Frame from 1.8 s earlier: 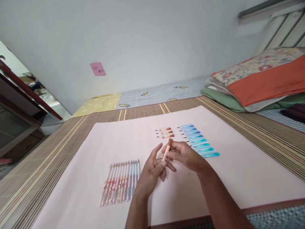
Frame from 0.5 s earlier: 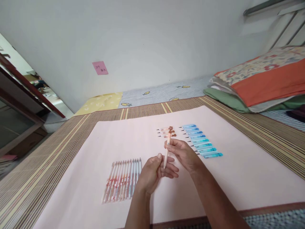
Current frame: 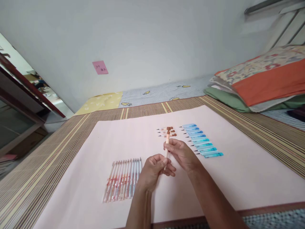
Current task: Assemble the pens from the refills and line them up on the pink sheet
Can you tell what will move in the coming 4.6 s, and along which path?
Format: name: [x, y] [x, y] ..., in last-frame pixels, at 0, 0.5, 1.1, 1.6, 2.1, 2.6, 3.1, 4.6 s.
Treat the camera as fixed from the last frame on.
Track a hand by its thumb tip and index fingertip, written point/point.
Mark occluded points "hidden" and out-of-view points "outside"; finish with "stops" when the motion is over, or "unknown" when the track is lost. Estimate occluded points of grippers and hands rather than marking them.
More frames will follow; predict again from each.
left hand: [168, 158]/[169, 164] [171, 158]/[168, 163] [167, 156]/[172, 162] [166, 155]/[164, 162] [167, 155]/[163, 161] [167, 154]/[171, 160] [167, 155]/[164, 161] [165, 155]/[168, 160]
right hand: [165, 144]/[166, 149] [165, 144]/[165, 149] [166, 144]/[163, 150] [169, 139]/[161, 146] [163, 144]/[160, 148] [166, 146]/[164, 150] [164, 144]/[162, 148] [177, 135]/[172, 133]

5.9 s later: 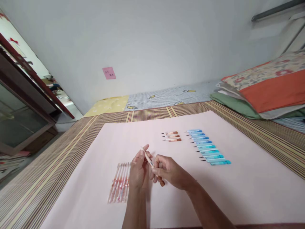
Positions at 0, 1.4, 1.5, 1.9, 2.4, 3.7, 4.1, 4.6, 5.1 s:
peach pen with brown cap: [152, 165] [150, 183] [150, 183] [148, 182] [149, 184] [148, 181] [148, 181] hidden hidden
pale peach pen barrel: hidden hidden hidden hidden hidden [172, 141] [173, 143] [163, 159] [157, 151]
left hand: [144, 151]/[147, 146] [122, 156]/[122, 153] [123, 155]/[122, 153] [124, 156]/[123, 153] [125, 155]/[124, 153] [129, 153]/[129, 151] [136, 153]/[136, 151] [164, 155]/[162, 158] [157, 153]/[157, 154]
right hand: [152, 171]/[156, 171] [153, 178]/[149, 166] [153, 179]/[147, 168] [153, 179]/[147, 179] [152, 179]/[147, 179] [180, 141]/[176, 142] [180, 142]/[176, 143] [166, 157]/[166, 156] [181, 143]/[177, 142]

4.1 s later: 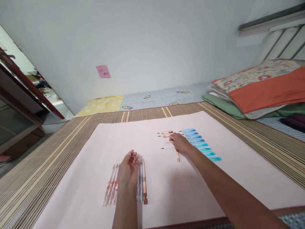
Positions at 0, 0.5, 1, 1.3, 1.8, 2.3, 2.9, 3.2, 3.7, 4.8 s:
pale peach pen barrel: [168, 142] [159, 158] [154, 151] [152, 150] [153, 151] [156, 152] [166, 161] [166, 161] [164, 161] [156, 160]
peach pen top with brown cap: [178, 155] [178, 155] [178, 155] [178, 155] [178, 155] [178, 155] [178, 155] hidden hidden [168, 156]
white pen refill with dark tip: [169, 148] [169, 148] [169, 148] [169, 148] [170, 138] [173, 146] [175, 155] [173, 152] hidden hidden
left hand: [132, 153]/[132, 151] [160, 155]/[158, 157] [153, 153]/[154, 154] [150, 151]/[152, 153] [151, 153]/[151, 155] [155, 154]/[154, 153] [169, 163]/[170, 162] [170, 164]/[173, 166] [170, 166]/[171, 168] [167, 160]/[165, 153]
right hand: [175, 142]/[171, 143] [162, 157]/[162, 156] [176, 143]/[172, 142] [174, 146]/[171, 148] [175, 138]/[175, 140] [179, 143]/[180, 150] [173, 149]/[175, 156] [172, 146]/[167, 143] [167, 150]/[159, 144] [165, 149]/[164, 148]

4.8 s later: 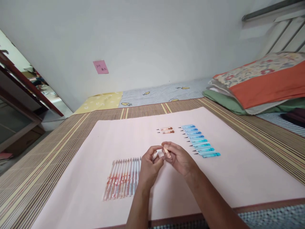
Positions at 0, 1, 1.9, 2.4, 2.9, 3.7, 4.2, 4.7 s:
pale peach pen barrel: [155, 156] [149, 154] [154, 155] [133, 150] [141, 151] [157, 157] [158, 157] [147, 153]
peach pen top with brown cap: [167, 152] [159, 154] [160, 152] [140, 150] [147, 152] [164, 161] [164, 161] [157, 152]
left hand: [166, 156]/[164, 149] [162, 153]/[157, 154] [163, 152]/[161, 154] [142, 147]/[141, 150] [149, 148]/[148, 153] [167, 156]/[164, 162] [165, 156]/[164, 161] [158, 151]/[156, 152]
right hand: [164, 145]/[163, 144] [177, 163]/[175, 164] [163, 154]/[163, 150] [176, 153]/[174, 153] [173, 161]/[170, 162] [164, 148]/[163, 150] [164, 149]/[164, 153] [157, 155]/[156, 154]

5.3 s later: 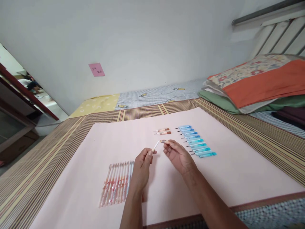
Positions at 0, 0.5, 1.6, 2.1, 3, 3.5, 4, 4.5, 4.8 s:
pale peach pen barrel: [152, 151] [152, 156] [159, 155] [160, 156] [158, 158] [160, 154] [154, 157] [153, 157] [147, 153]
white pen refill with dark tip: [156, 144] [159, 151] hidden hidden hidden hidden hidden hidden hidden
left hand: [151, 150]/[156, 153] [157, 154]/[158, 155] [162, 153]/[163, 160] [163, 153]/[163, 159] [163, 153]/[163, 159] [163, 153]/[164, 160] [159, 152]/[158, 157] [160, 153]/[158, 154] [154, 152]/[152, 149]
right hand: [169, 143]/[169, 142] [168, 143]/[167, 142] [165, 148]/[158, 145] [162, 150]/[158, 148] [160, 148]/[160, 150] [161, 146]/[161, 149] [177, 137]/[172, 130] [176, 136]/[171, 133] [175, 138]/[171, 138]

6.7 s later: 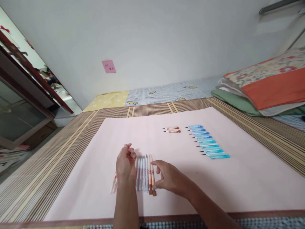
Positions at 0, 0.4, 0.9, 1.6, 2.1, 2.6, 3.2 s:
left hand: [128, 144]/[130, 145] [130, 144]/[130, 145] [132, 144]/[133, 145] [151, 205]/[156, 189] [151, 203]/[155, 189] [147, 201]/[150, 188] [152, 148]/[148, 143]
right hand: [155, 189]/[151, 165] [156, 198]/[148, 167] [156, 186]/[151, 178] [156, 185]/[149, 171] [155, 185]/[149, 173] [159, 166]/[153, 162] [177, 137]/[172, 135]

